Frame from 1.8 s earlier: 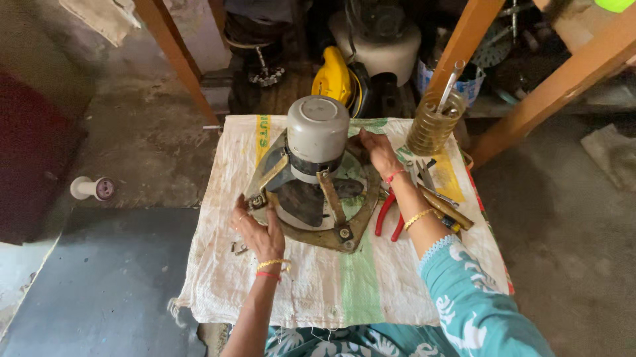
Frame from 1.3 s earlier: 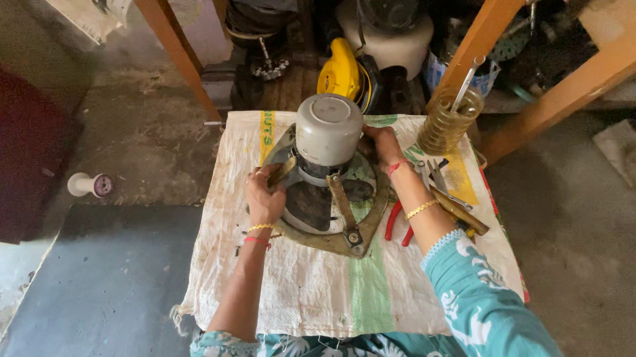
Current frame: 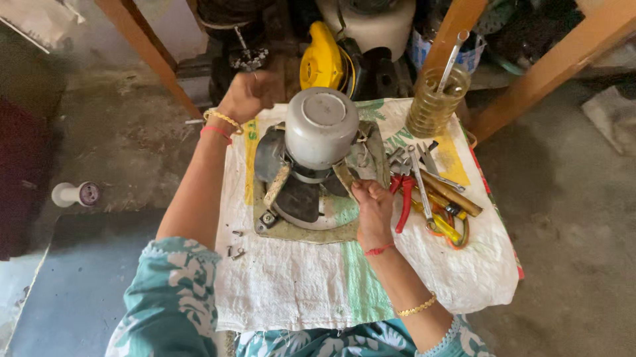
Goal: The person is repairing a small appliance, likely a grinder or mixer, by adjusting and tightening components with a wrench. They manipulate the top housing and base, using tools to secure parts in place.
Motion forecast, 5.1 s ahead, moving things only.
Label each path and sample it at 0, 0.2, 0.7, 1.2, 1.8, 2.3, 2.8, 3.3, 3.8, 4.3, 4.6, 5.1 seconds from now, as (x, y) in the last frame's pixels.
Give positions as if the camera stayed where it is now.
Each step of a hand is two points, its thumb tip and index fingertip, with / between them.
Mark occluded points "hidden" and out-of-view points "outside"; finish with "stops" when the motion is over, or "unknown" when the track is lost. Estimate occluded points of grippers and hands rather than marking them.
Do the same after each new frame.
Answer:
left hand: (274, 100)/(288, 78) (336, 122)/(335, 59) (356, 139)/(360, 96) (339, 152)/(357, 98) (337, 161)/(338, 73) (342, 175)/(274, 100) (336, 176)/(286, 110) (337, 174)/(284, 110) (336, 172)/(285, 111) (336, 172)/(286, 112) (337, 174)/(284, 108) (312, 190)/(296, 173)
right hand: (356, 183)/(354, 185) (356, 181)/(352, 187) (356, 180)/(355, 188) (353, 180)/(354, 191) (369, 142)/(377, 144) (301, 149)/(297, 84) (304, 146)/(291, 88) (300, 139)/(299, 84) (300, 141)/(292, 85) (297, 135)/(296, 83) (291, 130)/(301, 70) (341, 169)/(341, 177)

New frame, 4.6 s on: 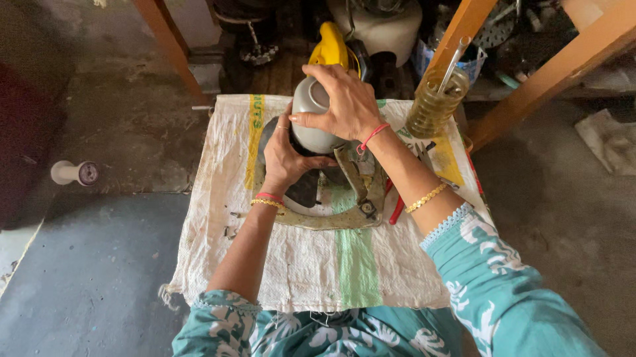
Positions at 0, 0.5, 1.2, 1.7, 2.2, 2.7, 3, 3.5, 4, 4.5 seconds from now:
left hand: (337, 166)/(291, 102) (313, 181)/(299, 165) (281, 155)/(311, 148) (283, 148)/(310, 134) (288, 152)/(316, 139) (289, 156)/(316, 146) (289, 157)/(317, 146) (293, 160)/(319, 148) stops
right hand: (296, 120)/(309, 66) (341, 162)/(340, 170) (343, 161)/(344, 177) (345, 164)/(342, 176) (343, 164)/(342, 177) (342, 165)/(344, 181) (343, 165)/(343, 179) (343, 165)/(343, 163) stops

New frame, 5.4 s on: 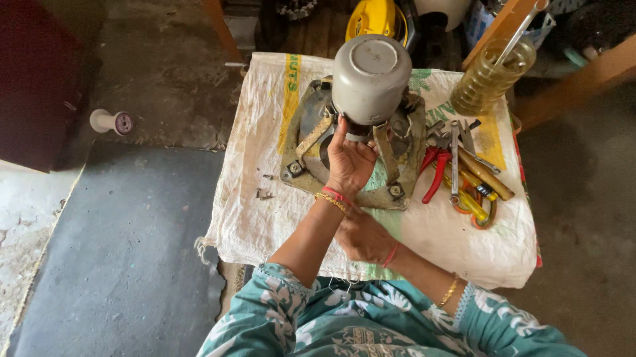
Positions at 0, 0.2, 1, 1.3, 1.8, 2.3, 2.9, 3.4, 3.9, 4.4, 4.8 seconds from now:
small dark bolt: (257, 192) (257, 192) hidden hidden (411, 132) (390, 130) (387, 132) (388, 133) (388, 131) (384, 129) (381, 129)
left hand: (337, 118)/(365, 107) (334, 120)/(362, 110) (342, 117)/(361, 103) (343, 115)/(357, 100) (356, 118)/(368, 108) (349, 120)/(366, 111) stops
right hand: (334, 234)/(320, 217) (270, 220)/(250, 200) (284, 209)/(274, 197) (310, 232)/(307, 216) (414, 139)/(421, 130) (388, 135)/(401, 132) (386, 136)/(398, 136) (386, 137)/(402, 138) (387, 133)/(399, 137) (386, 131)/(394, 130) (388, 127)/(393, 127)

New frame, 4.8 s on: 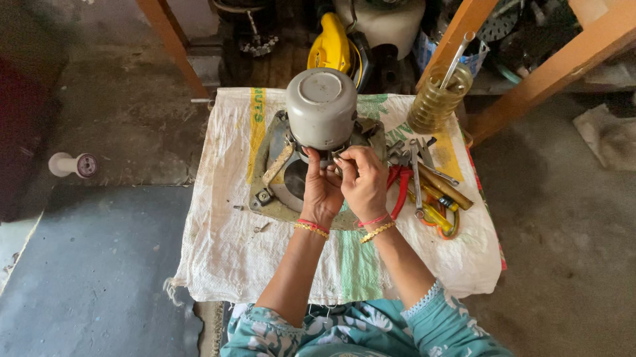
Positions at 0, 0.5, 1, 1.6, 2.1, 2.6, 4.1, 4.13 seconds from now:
left hand: (306, 150)/(329, 145) (305, 150)/(325, 146) (307, 151)/(327, 146) (307, 151)/(330, 146) (302, 154)/(324, 143) (301, 152)/(330, 140) (297, 150)/(321, 166) (297, 150)/(321, 167)

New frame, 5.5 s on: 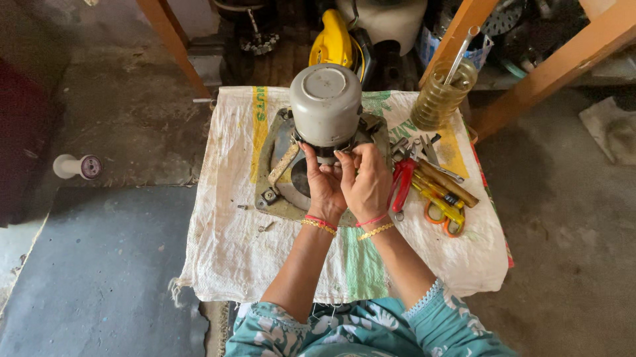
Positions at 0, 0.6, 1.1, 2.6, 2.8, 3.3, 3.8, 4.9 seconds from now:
left hand: (301, 146)/(328, 155) (301, 148)/(330, 145) (299, 146)/(333, 142) (336, 160)/(337, 155) (336, 160)/(338, 154) (336, 158)/(339, 152) (325, 148)/(335, 142) (317, 148)/(336, 138)

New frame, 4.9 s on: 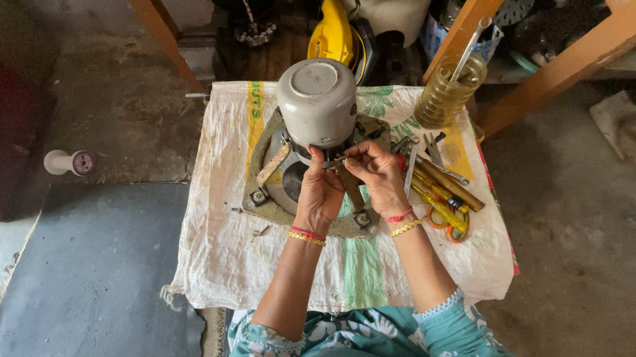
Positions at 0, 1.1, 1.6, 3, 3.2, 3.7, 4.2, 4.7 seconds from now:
left hand: (310, 151)/(332, 139) (323, 154)/(331, 157) (321, 153)/(335, 157) (322, 154)/(333, 157) (324, 154)/(329, 151) (324, 152)/(334, 148) stops
right hand: (345, 164)/(348, 158) (342, 159)/(350, 164) (339, 155)/(347, 157) (339, 158)/(341, 168) (346, 169)/(347, 179) (300, 250)/(302, 243) (261, 238)/(254, 231) (257, 220)/(260, 218)

